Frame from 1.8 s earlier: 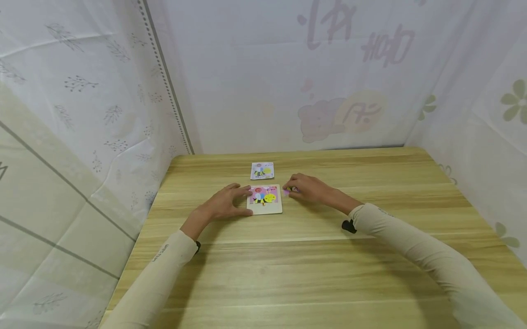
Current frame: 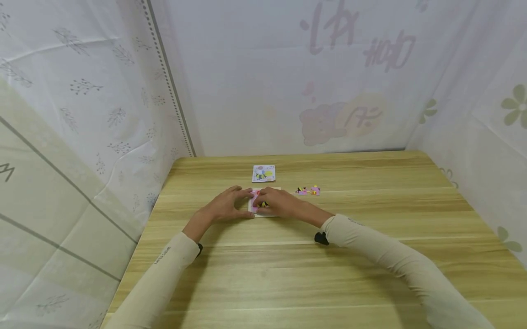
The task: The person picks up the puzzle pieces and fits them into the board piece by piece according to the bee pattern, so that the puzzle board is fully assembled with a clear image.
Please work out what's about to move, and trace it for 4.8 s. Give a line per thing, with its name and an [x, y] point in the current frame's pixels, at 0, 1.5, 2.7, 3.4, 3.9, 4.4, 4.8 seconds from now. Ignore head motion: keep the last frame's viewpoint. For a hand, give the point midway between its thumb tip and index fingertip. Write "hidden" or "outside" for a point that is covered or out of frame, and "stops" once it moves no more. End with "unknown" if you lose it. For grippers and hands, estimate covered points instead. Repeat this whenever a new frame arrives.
pink puzzle piece with black markings: [302, 191] [302, 191] [302, 192] [293, 195] [281, 199] [271, 206] [265, 208]
right hand: [250, 211] [263, 205] [296, 193] [287, 197] [275, 201] [264, 207] [258, 211]

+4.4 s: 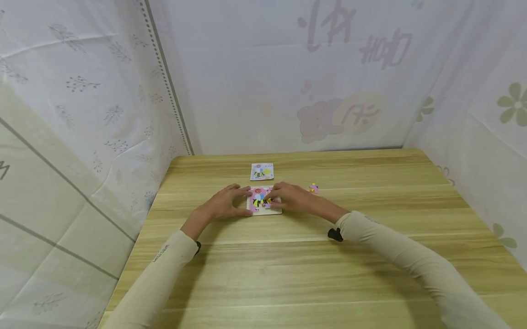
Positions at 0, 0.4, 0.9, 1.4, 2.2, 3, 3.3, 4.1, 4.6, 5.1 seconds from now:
pink puzzle piece with orange spot: [314, 188] [314, 188] [314, 188] [314, 188] [314, 188] [314, 188] [314, 188] [313, 188] [303, 191] [289, 197]
right hand: [262, 205] [257, 209] [256, 209] [257, 210] [264, 209] [291, 196] [301, 192] [305, 190] [296, 195] [282, 200]

